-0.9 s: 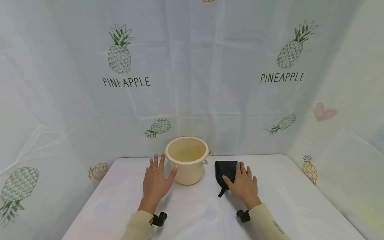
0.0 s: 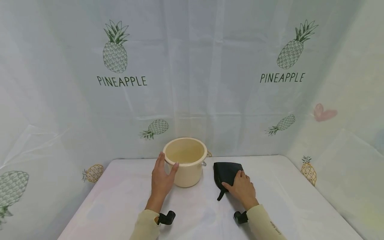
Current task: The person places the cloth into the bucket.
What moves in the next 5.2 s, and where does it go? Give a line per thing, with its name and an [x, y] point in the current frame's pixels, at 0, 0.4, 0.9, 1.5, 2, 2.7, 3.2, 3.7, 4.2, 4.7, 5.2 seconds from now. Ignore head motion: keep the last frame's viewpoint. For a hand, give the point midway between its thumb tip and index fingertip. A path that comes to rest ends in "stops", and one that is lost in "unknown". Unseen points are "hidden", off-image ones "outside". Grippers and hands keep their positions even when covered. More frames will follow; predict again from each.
dark gray and yellow cloth: [227, 175] [227, 175] [226, 175] [227, 175] [228, 165] [230, 150] [230, 141] [227, 137] [216, 135] [197, 135] [185, 135]
right hand: [235, 179] [234, 183] [234, 182] [237, 178] [239, 166] [242, 152] [243, 144] [239, 139] [227, 137] [206, 135] [195, 135]

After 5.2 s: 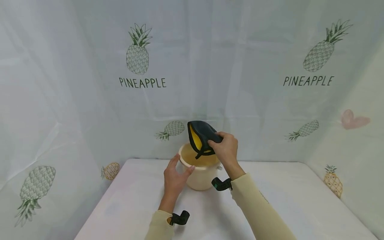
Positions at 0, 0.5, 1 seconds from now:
dark gray and yellow cloth: [203, 138] [202, 163] [202, 163]

